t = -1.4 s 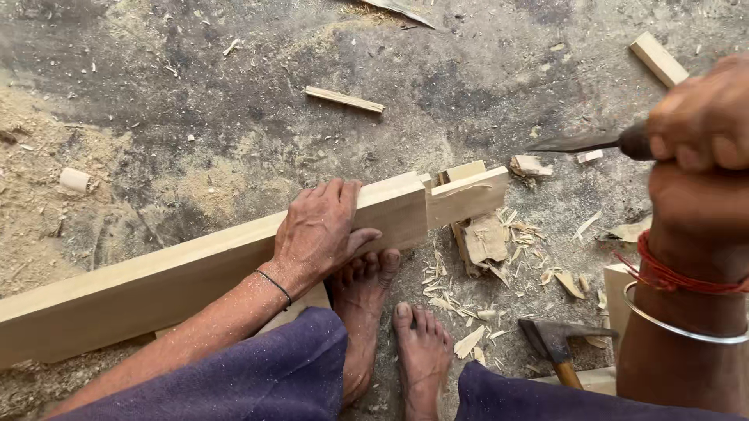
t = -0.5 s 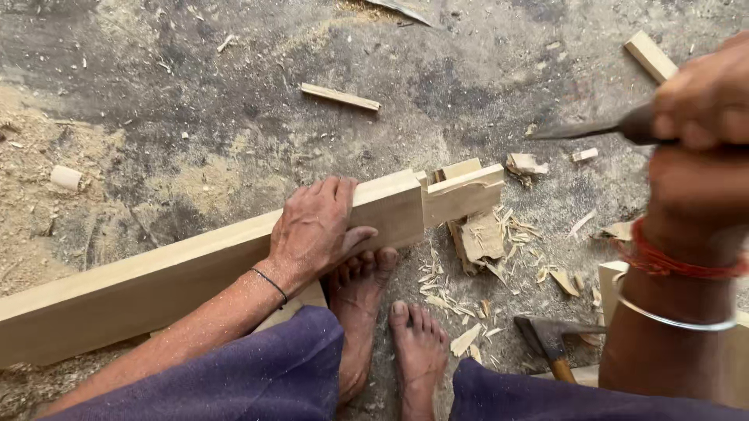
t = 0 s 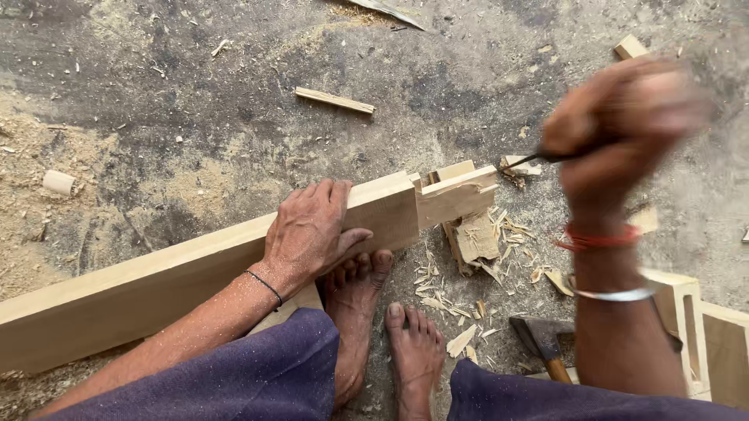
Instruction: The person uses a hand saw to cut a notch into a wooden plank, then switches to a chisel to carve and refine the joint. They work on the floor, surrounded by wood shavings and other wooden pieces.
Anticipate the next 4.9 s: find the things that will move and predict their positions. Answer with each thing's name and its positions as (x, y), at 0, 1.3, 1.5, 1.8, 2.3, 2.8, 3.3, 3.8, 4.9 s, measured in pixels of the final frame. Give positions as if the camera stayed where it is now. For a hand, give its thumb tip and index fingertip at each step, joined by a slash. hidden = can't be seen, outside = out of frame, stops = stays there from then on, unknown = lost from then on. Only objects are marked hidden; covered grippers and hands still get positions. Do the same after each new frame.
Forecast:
wooden-handled chisel: (550, 152) (543, 158) (590, 135) (537, 158) (552, 161) (564, 159) (578, 144) (515, 159) (604, 139)
right hand: (590, 124)/(550, 141) (672, 110)/(591, 115) (717, 94)/(616, 105) (660, 100)/(583, 106) (666, 117)/(589, 126) (665, 124)/(589, 140) (647, 126)/(578, 132) (639, 109)/(567, 121) (700, 126)/(607, 129)

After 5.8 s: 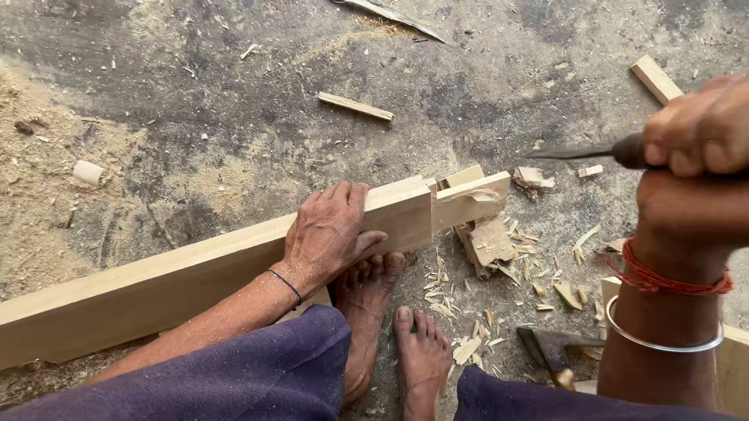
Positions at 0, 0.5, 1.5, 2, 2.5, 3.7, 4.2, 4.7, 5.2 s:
wooden-handled chisel: (630, 151) (609, 163) (541, 165) (558, 176) (628, 155) (610, 157) (544, 176) (521, 171) (552, 158)
right hand: (683, 146)/(604, 144) (681, 148)/(605, 146) (661, 127)/(592, 135) (650, 144)/(586, 139) (693, 145)/(613, 142) (724, 151)/(625, 148) (664, 137)/(601, 140) (638, 132)/(580, 137) (665, 121)/(596, 131)

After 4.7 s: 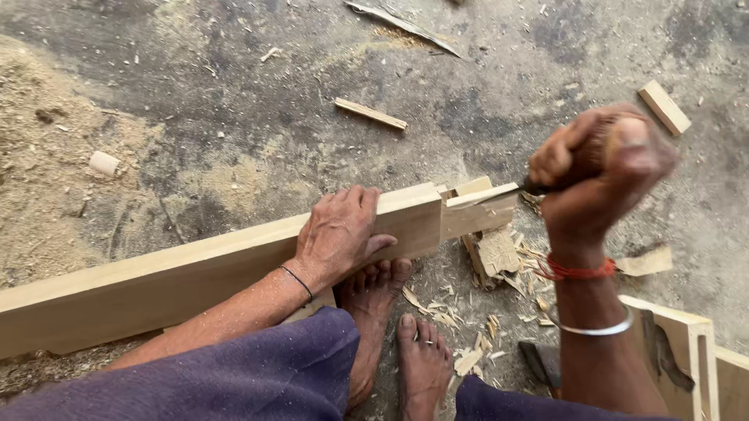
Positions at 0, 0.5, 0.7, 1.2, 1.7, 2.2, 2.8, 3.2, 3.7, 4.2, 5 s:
wooden-handled chisel: (532, 185) (564, 174) (534, 183) (517, 200) (571, 174) (612, 186) (509, 214) (523, 200) (540, 193) (550, 194) (550, 194)
right hand: (650, 154)/(592, 155) (676, 145)/(608, 150) (643, 146)/(583, 149) (610, 156)/(561, 152) (676, 156)/(611, 156) (697, 187)/(616, 177) (650, 174)/(590, 162) (607, 167)/(559, 170) (660, 165)/(593, 158) (655, 170)/(591, 168) (665, 150)/(606, 144)

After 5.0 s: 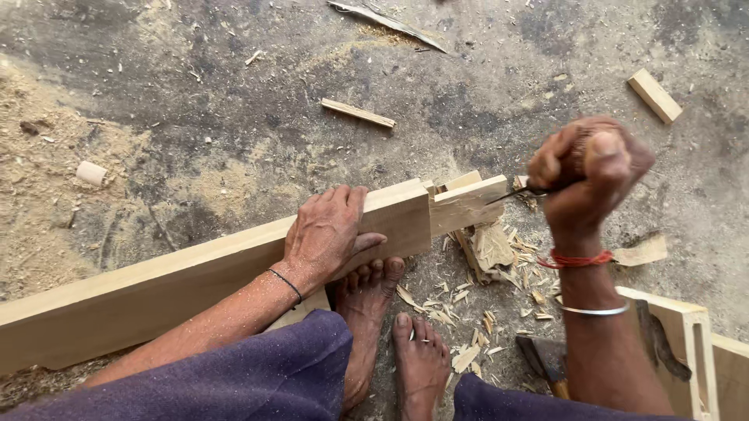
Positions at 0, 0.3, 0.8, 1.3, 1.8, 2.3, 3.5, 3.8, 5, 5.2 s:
wooden-handled chisel: (537, 186) (520, 198) (529, 203) (535, 216) (513, 202) (547, 189) (524, 191) (503, 193) (503, 194) (551, 185)
left hand: (387, 243)/(360, 196) (387, 243)/(361, 194) (386, 244)/(361, 196) (399, 249)/(378, 200) (400, 246)/(378, 195) stops
right hand: (649, 136)/(591, 133) (630, 149)/(580, 147) (583, 159)/(549, 174) (595, 185)/(556, 195) (616, 165)/(561, 166) (674, 187)/(595, 159) (661, 182)/(581, 164) (608, 158)/(551, 158) (621, 159)/(556, 150) (639, 164)/(574, 161)

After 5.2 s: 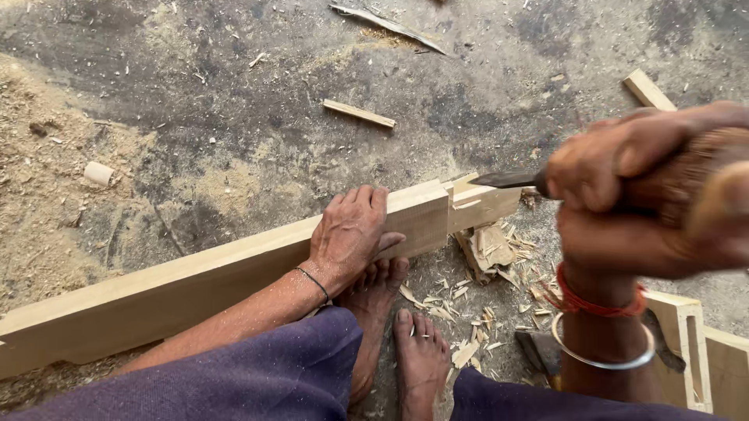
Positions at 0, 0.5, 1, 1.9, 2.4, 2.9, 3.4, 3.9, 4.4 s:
wooden-handled chisel: (548, 181) (497, 186) (494, 206) (555, 173) (576, 175) (530, 189) (507, 202) (524, 187) (558, 182)
right hand: (631, 159)/(570, 158) (596, 136)/(542, 141) (571, 170)/(524, 162) (681, 147)/(604, 148) (694, 165)/(609, 160) (619, 162)/(568, 163) (594, 157)/(545, 152) (618, 149)/(567, 143) (661, 167)/(593, 158)

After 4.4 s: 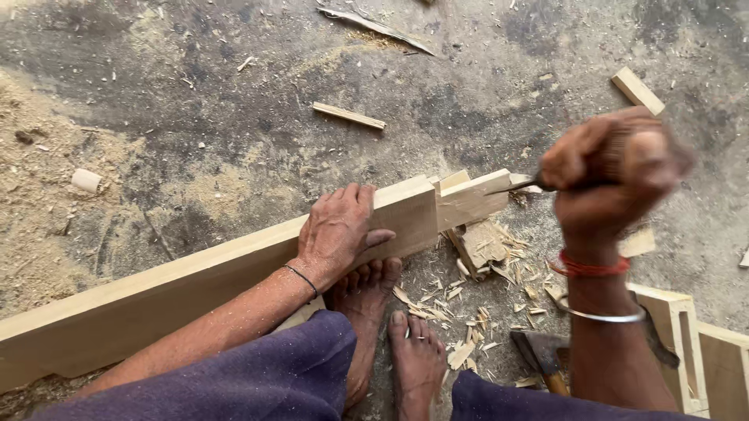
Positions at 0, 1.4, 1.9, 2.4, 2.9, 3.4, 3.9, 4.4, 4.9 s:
wooden-handled chisel: (545, 180) (518, 196) (511, 201) (532, 193) (556, 188) (512, 197) (466, 212) (491, 197) (533, 178)
right hand: (646, 162)/(580, 156) (628, 167)/(574, 163) (591, 160)/(549, 152) (623, 158)/(566, 169) (659, 179)/(581, 178) (578, 154)/(533, 165) (522, 156)/(490, 162) (581, 161)/(528, 163) (635, 154)/(561, 157)

